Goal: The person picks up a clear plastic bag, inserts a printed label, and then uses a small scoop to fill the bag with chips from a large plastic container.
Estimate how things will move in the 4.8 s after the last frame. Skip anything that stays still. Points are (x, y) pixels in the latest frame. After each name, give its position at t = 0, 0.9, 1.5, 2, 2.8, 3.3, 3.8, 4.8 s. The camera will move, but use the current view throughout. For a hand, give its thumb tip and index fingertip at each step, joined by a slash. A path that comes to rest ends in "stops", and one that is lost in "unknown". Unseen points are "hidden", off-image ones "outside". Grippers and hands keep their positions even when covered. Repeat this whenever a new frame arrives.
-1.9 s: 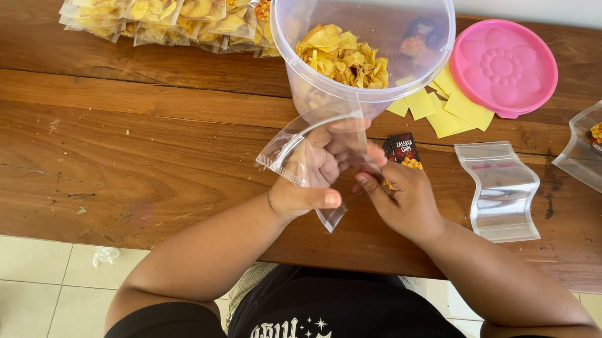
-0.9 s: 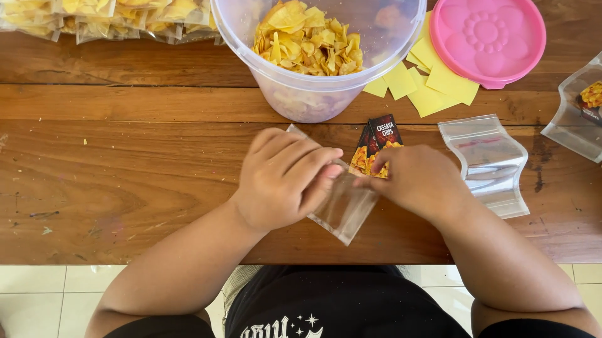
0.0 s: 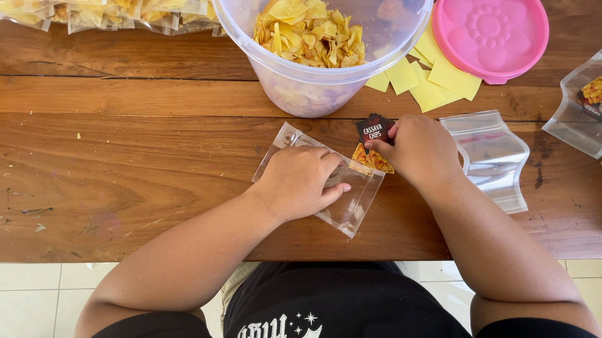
printed cassava chips label: (374, 143) (383, 144) (373, 135) (341, 168) (328, 163) (328, 157) (331, 162) (330, 156)
left hand: (340, 186)/(337, 167) (338, 187)/(336, 166) (346, 193)/(340, 173) (352, 155)/(347, 139) (348, 158)/(349, 151) (347, 160)/(345, 151) (347, 162)/(347, 152) (346, 156)/(346, 154)
right hand: (371, 148)/(391, 144) (385, 144)/(399, 143) (379, 134)/(384, 135) (357, 162)/(362, 153) (359, 163)/(358, 162) (357, 168)/(356, 166) (358, 158)/(358, 160) (365, 165)/(362, 160)

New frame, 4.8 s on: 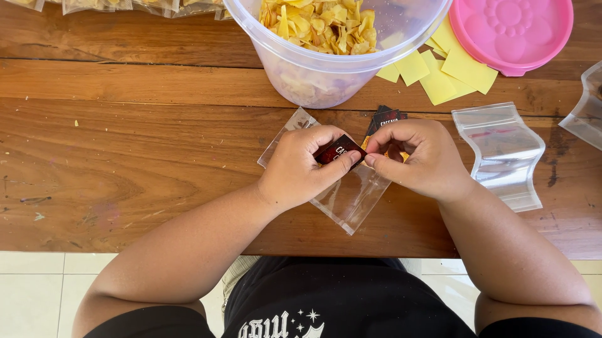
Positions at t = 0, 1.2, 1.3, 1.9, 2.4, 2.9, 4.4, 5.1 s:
printed cassava chips label: (339, 152) (362, 151) (365, 144) (359, 138) (369, 140) (348, 112) (380, 168) (372, 149)
yellow backing paper: hidden hidden hidden hidden hidden (429, 93) (429, 76) (429, 76)
left hand: (354, 151)/(354, 149) (358, 155)/(357, 147) (361, 159)/(357, 148) (357, 158)/(353, 155) (360, 159)/(356, 154) (316, 118)/(310, 125) (356, 152)/(351, 147) (342, 142)/(338, 138)
right hand: (373, 160)/(369, 155) (367, 154)/(367, 155) (371, 154)/(368, 155) (365, 160)/(367, 158) (365, 153)/(367, 157) (478, 98)/(477, 104) (390, 171)/(360, 130) (364, 159)/(376, 148)

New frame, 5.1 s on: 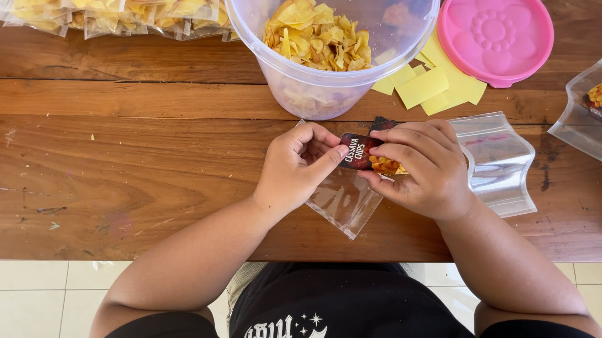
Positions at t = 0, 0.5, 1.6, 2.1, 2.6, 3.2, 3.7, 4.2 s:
clear plastic zip bag: (336, 191) (336, 191) (306, 200) (292, 216) (318, 161) (270, 163) (251, 156) (259, 154)
printed cassava chips label: (371, 156) (371, 149) (367, 178) (369, 206) (367, 189) (339, 229) (323, 178) (323, 182)
left hand: (343, 150)/(339, 147) (338, 145)/(339, 137) (335, 211)/(326, 159) (319, 241)/(348, 122) (341, 202)/(363, 104) (266, 223)/(341, 111) (256, 225)/(324, 103) (259, 228)/(329, 106)
right hand: (364, 165)/(374, 154) (374, 154)/(381, 157) (392, 178)/(347, 163) (405, 209)/(305, 164) (397, 188)/(315, 153) (358, 247)/(337, 187) (323, 198)/(338, 173) (321, 204)/(338, 175)

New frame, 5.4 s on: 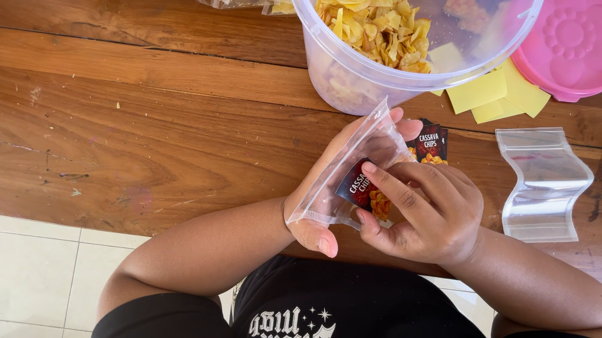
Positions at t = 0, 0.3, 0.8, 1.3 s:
left hand: (324, 252)/(392, 113) (327, 255)/(394, 115) (332, 255)/(395, 114) (336, 245)/(394, 113)

